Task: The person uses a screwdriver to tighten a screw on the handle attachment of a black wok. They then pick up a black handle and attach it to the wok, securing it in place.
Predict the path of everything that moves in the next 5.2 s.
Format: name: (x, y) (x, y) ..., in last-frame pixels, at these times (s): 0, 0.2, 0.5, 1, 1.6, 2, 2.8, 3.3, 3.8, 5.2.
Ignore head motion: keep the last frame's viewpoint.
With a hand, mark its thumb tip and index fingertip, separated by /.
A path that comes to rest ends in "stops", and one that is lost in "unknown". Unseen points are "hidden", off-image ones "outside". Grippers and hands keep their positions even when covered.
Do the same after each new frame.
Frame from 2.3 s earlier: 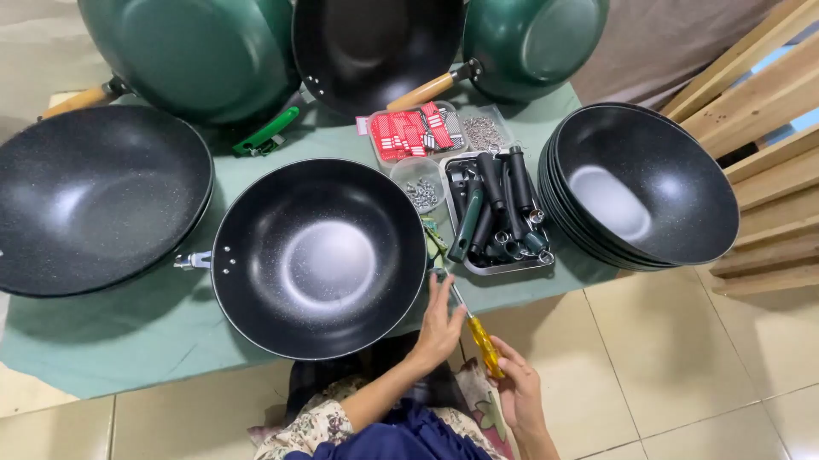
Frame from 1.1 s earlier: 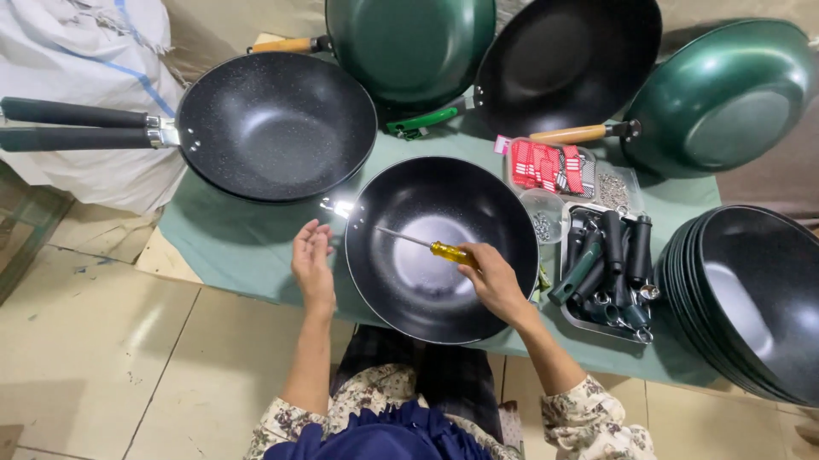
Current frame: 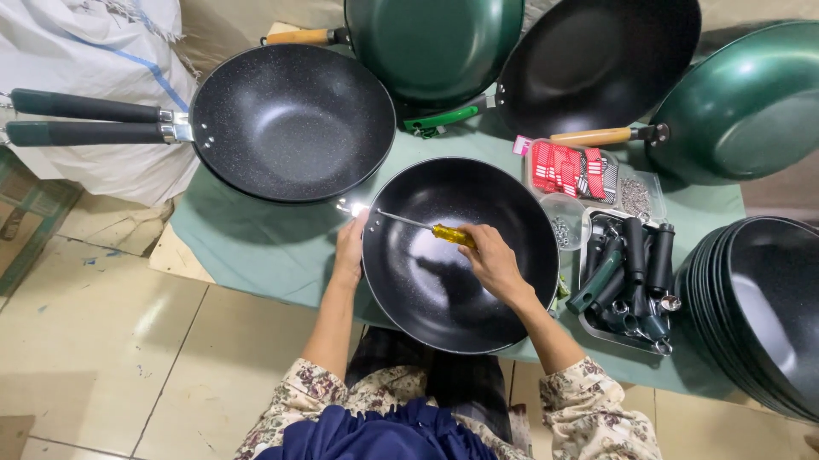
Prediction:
right hand: (458, 249)/(460, 231) (460, 246)/(462, 229) (459, 248)/(461, 230) (459, 247)/(462, 229) (459, 247)/(460, 230) (458, 248)/(460, 230) (472, 251)/(465, 214) (473, 235)/(469, 228) (473, 234)/(475, 208) (481, 238)/(483, 213)

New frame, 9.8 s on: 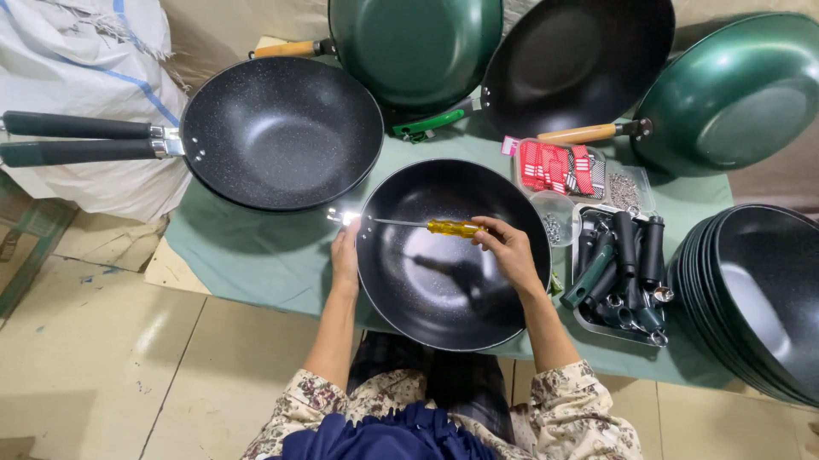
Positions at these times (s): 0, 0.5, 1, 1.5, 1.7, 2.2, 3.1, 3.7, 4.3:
right hand: (476, 232)/(473, 218) (474, 239)/(471, 226) (472, 240)/(470, 226) (470, 245)/(466, 228) (470, 240)/(471, 223) (476, 247)/(474, 229) (478, 234)/(470, 240) (475, 246)/(472, 231) (468, 256)/(469, 233)

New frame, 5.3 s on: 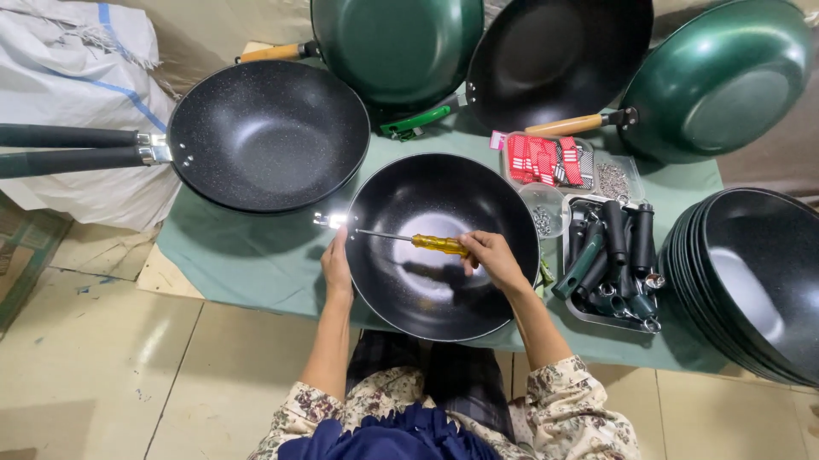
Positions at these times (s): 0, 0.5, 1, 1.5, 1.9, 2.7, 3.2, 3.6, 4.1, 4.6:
right hand: (461, 238)/(455, 243) (460, 237)/(459, 216) (460, 224)/(455, 219) (463, 234)/(457, 217) (461, 229)/(455, 224) stops

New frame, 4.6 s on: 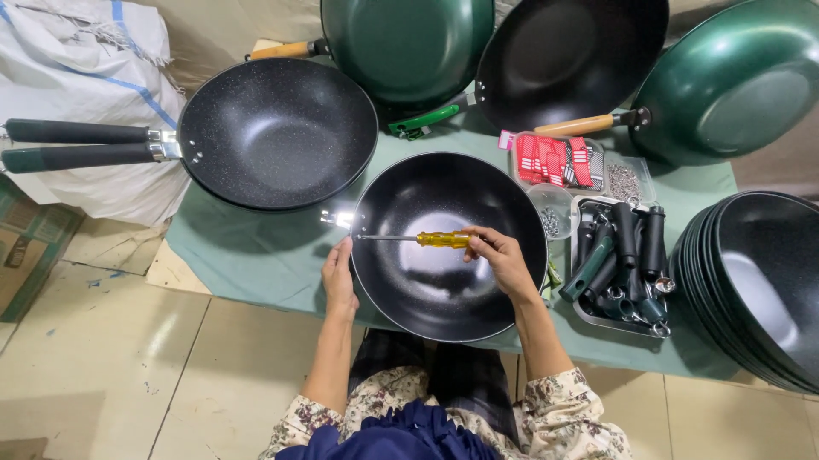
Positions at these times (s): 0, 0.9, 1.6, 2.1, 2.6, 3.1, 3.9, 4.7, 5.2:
right hand: (471, 239)/(464, 229) (470, 238)/(464, 228) (470, 238)/(465, 229) (470, 239)/(464, 229) (468, 240)/(463, 229) (467, 245)/(465, 233) (463, 254)/(465, 238) (465, 246)/(465, 239) (467, 243)/(465, 238)

